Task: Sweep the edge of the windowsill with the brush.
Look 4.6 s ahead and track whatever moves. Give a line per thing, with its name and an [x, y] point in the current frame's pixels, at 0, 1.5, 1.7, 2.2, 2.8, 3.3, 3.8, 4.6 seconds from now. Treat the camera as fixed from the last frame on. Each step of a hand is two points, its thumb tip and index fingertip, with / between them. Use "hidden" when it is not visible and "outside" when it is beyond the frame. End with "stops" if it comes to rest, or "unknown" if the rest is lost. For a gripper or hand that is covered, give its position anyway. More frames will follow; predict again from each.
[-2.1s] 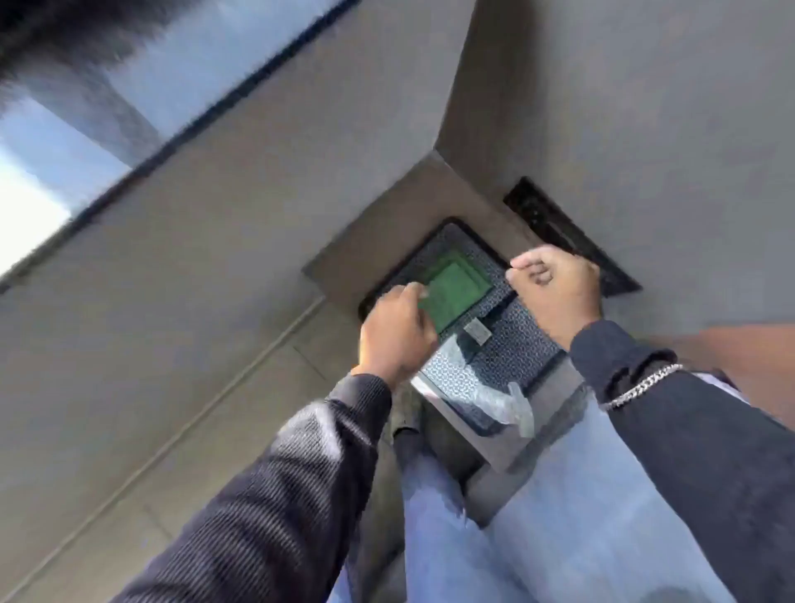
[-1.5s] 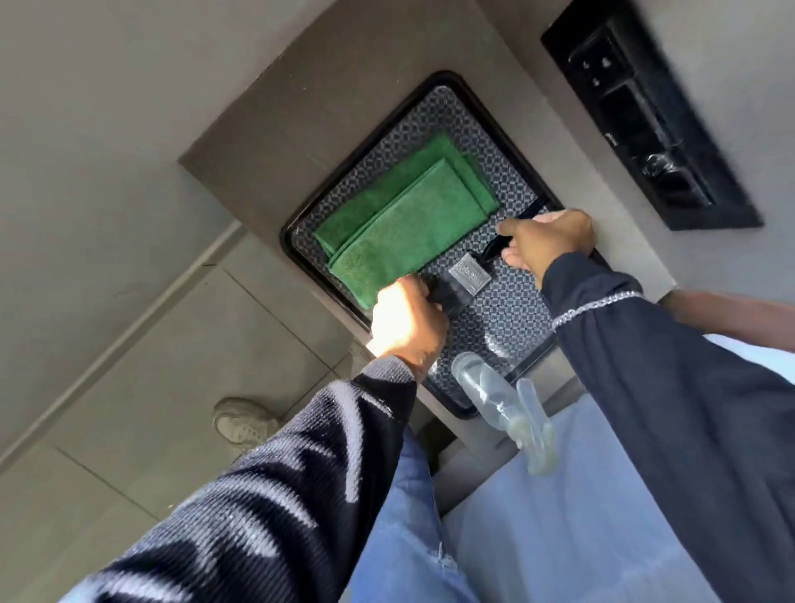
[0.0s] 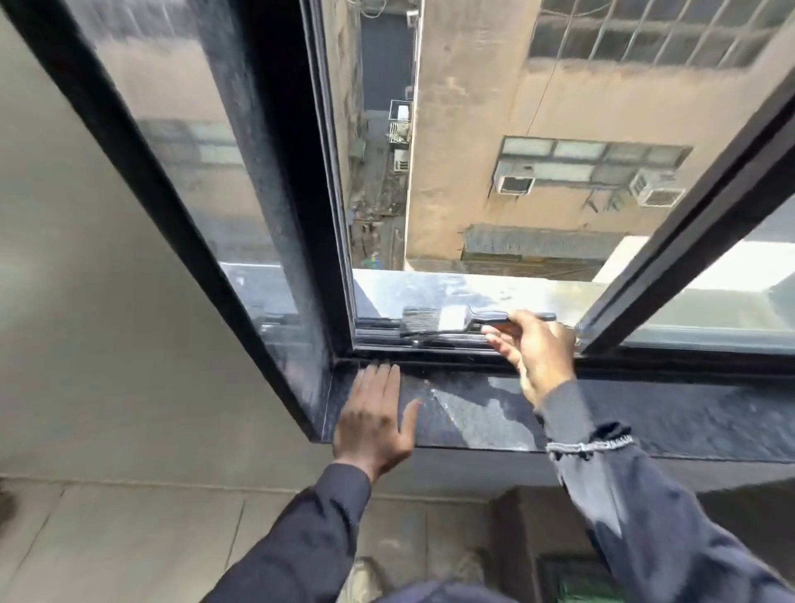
black-handled paintbrush: [463, 320] [540, 326] [563, 309] [427, 321] [423, 306] [571, 315] [434, 310] [694, 409]
left hand: [412, 404]/[393, 376] [416, 410]/[389, 376] [415, 409]/[388, 374] [416, 407]/[389, 373] [416, 406]/[389, 375] [416, 408]/[391, 372] [413, 402]/[393, 368] [632, 421]/[631, 417]
right hand: [507, 315]/[505, 317] [552, 277]/[559, 286] [552, 263]/[557, 264] [455, 293]/[454, 297] [427, 289]/[432, 293] [577, 274]/[591, 285] [472, 290]/[474, 292] [741, 408]/[752, 411]

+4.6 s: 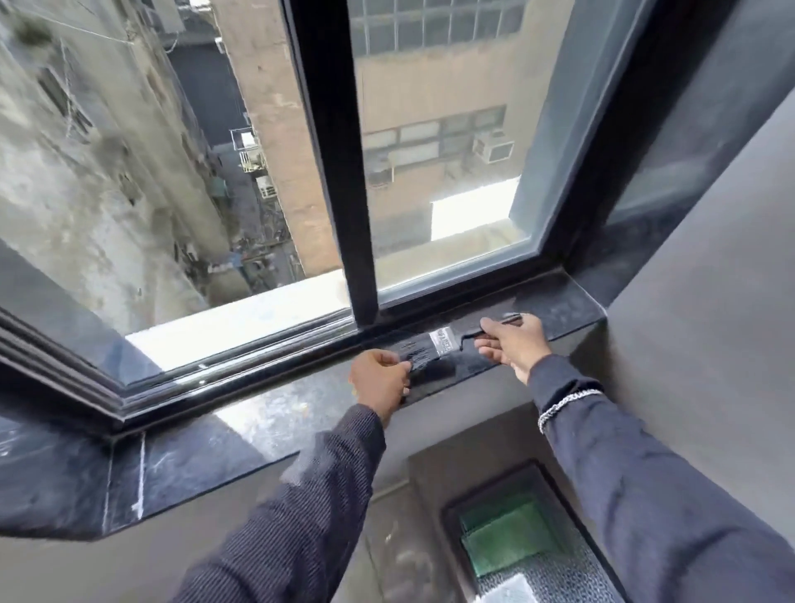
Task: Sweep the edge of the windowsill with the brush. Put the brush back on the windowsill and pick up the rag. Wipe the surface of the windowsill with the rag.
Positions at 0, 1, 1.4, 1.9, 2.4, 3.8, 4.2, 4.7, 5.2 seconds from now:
green rag: [509, 535] [509, 535] [508, 530] [517, 497] [312, 410] [299, 328] [241, 355] [273, 350] [237, 371]
left hand: [408, 369]/[404, 367] [477, 524]/[478, 516] [474, 535]/[475, 509] [494, 491]/[483, 487] [247, 421]/[244, 432] [170, 455]/[148, 444] [170, 452]/[143, 442] [169, 454]/[144, 442] [162, 452]/[143, 439]
right hand: [481, 322]/[493, 320] [552, 517]/[554, 518] [537, 520]/[542, 522] [563, 482]/[579, 482] [375, 363]/[376, 353] [249, 381]/[237, 357] [171, 413]/[150, 378] [204, 399]/[199, 360] [216, 386]/[221, 370]

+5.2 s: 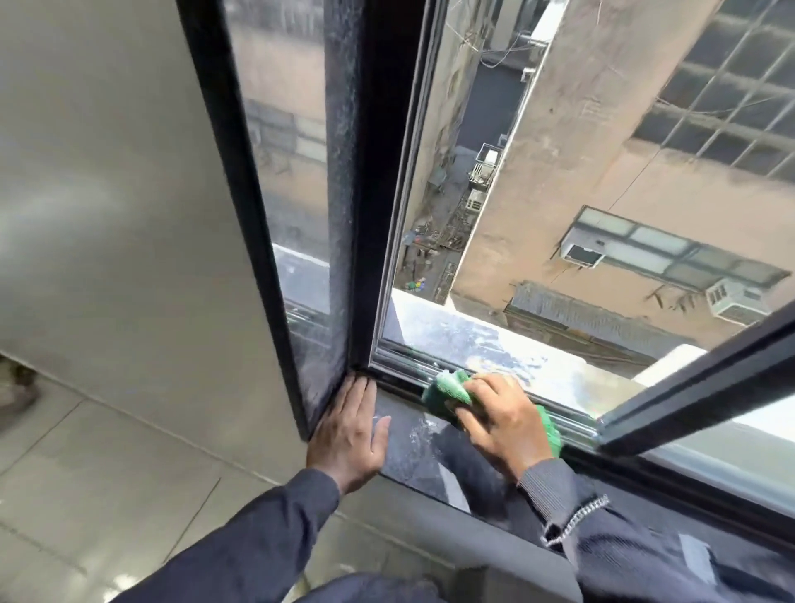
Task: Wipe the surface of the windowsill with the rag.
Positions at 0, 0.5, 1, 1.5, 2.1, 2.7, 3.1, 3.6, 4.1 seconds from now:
green rag: [478, 404] [393, 443] [389, 446] [403, 450] [468, 472] [545, 507] [489, 481] [507, 490] [451, 599]
left hand: [383, 419]/[368, 389] [393, 428]/[376, 379] [393, 436]/[371, 385] [409, 444]/[388, 389] [428, 443]/[427, 400] [388, 439]/[377, 394] [388, 440]/[379, 393] [388, 441]/[377, 395] [476, 501]/[468, 498]
right hand: [459, 405]/[466, 393] [435, 400]/[420, 393] [541, 485]/[543, 462] [557, 497]/[550, 461] [476, 475]/[476, 442] [530, 484]/[551, 457] [454, 464]/[477, 431] [488, 466]/[502, 436] [460, 542]/[466, 499]

